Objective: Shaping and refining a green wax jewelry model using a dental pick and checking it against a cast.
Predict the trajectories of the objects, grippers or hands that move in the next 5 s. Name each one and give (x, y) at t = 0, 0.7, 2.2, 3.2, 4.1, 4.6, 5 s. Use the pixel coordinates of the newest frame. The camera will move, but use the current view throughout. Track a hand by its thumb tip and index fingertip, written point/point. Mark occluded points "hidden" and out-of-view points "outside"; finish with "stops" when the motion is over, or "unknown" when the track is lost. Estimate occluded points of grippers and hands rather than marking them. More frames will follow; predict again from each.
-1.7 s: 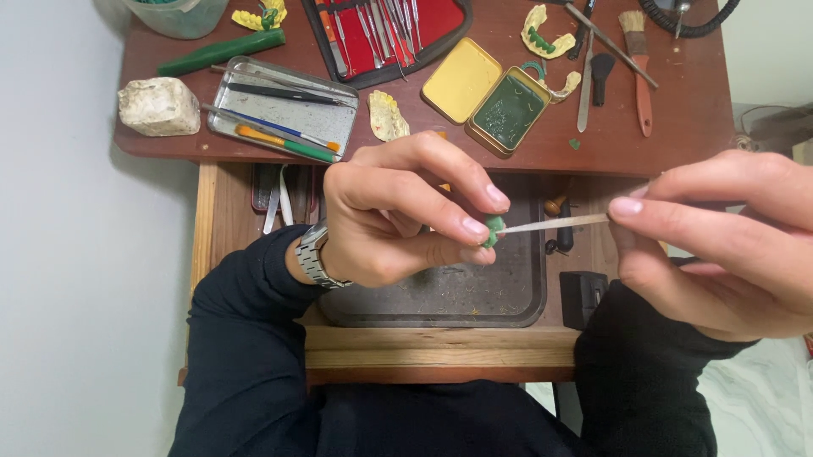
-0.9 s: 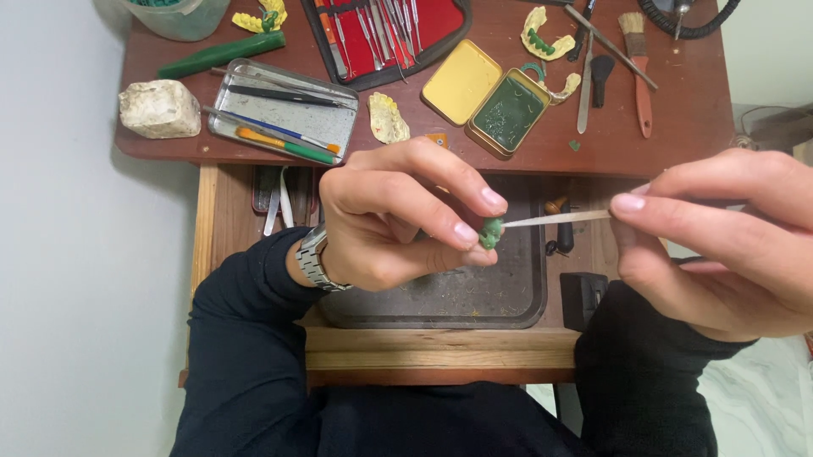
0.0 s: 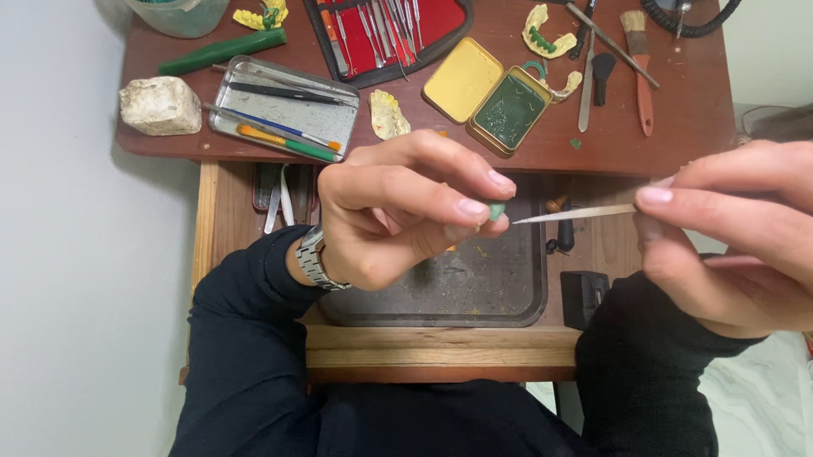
small green wax model: (495, 211) (487, 229) (469, 237) (465, 235) (472, 230) (471, 212) (478, 204)
pointed metal needle file: (577, 213) (569, 225) (527, 223) (518, 219) (569, 222) (567, 229) (575, 207)
left hand: (475, 228)/(475, 221) (493, 254)/(467, 233) (485, 261)/(446, 229) (481, 273)/(432, 200) (474, 264)/(450, 221) (465, 242)/(457, 187) (465, 225)/(457, 182)
right hand: (636, 213)/(661, 190) (633, 224)/(642, 201) (593, 228)/(593, 214) (587, 218)/(593, 203) (630, 231)/(644, 204) (625, 236)/(648, 212) (630, 224)/(663, 197)

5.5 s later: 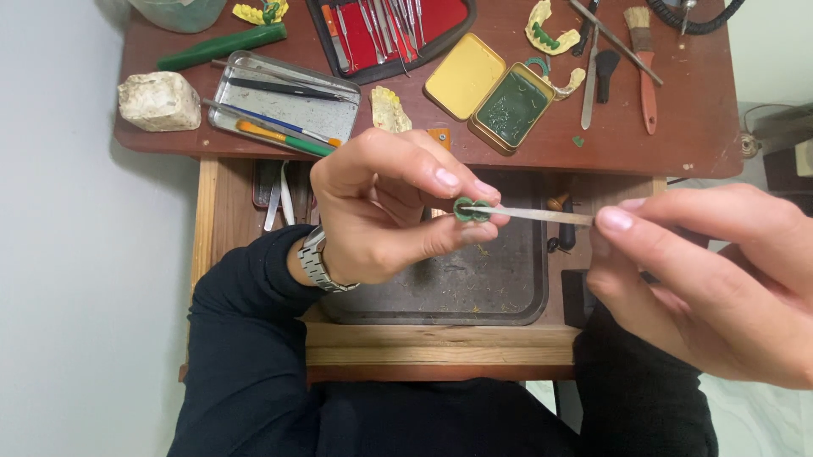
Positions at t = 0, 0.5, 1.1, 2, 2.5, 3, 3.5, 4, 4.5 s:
small green wax model: (471, 211) (465, 215) (460, 218) (465, 234) (473, 239) (474, 241) stops
pointed metal needle file: (530, 213) (502, 216) (507, 209) (573, 237) (550, 233) (544, 234) (566, 238) (548, 247) (557, 239)
left hand: (477, 240)/(444, 180) (477, 242)/(430, 191) (472, 240)/(412, 177) (470, 250)/(435, 223) (475, 255)/(444, 234) (481, 256)/(446, 236) (476, 262)/(447, 238) (472, 264)/(449, 250) (480, 255)/(453, 247)
right hand: (594, 242)/(609, 217) (573, 226)/(587, 217) (567, 233)/(585, 207) (636, 231)/(663, 224) (611, 245)/(617, 219) (607, 232)/(613, 212) (627, 235)/(646, 213) (617, 247)/(624, 229) (622, 252)/(639, 230)

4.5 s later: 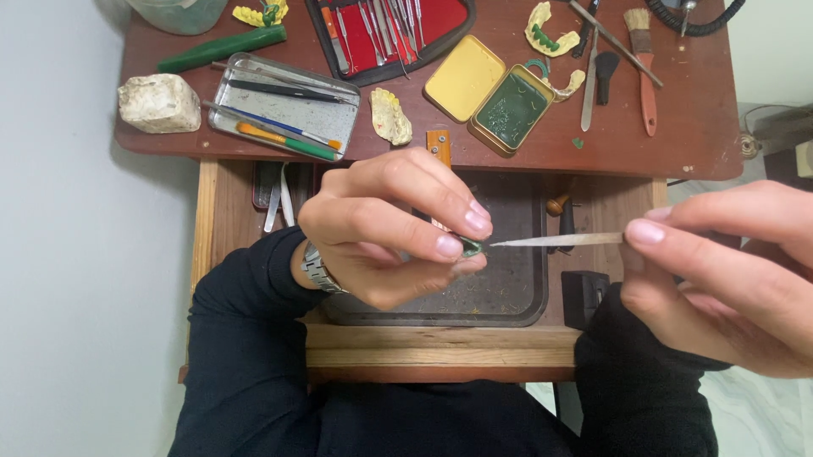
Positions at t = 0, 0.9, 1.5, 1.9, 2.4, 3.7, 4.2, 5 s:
pointed metal needle file: (558, 240) (557, 241) (550, 244) (550, 245) (544, 246) (535, 240) (556, 244) (542, 243)
left hand: (481, 256)/(454, 250) (484, 248)/(464, 242) (485, 254)/(453, 243) (487, 256)/(453, 249) (483, 258)/(447, 247) (485, 256)/(441, 245) (479, 255)/(432, 239) (482, 260)/(441, 250)
right hand: (624, 253)/(641, 231) (629, 254)/(635, 237) (620, 260)/(622, 241) (621, 254)/(623, 238) (614, 252)/(616, 238) (605, 252)/(602, 225) (618, 245)/(637, 229) (609, 250)/(609, 226)

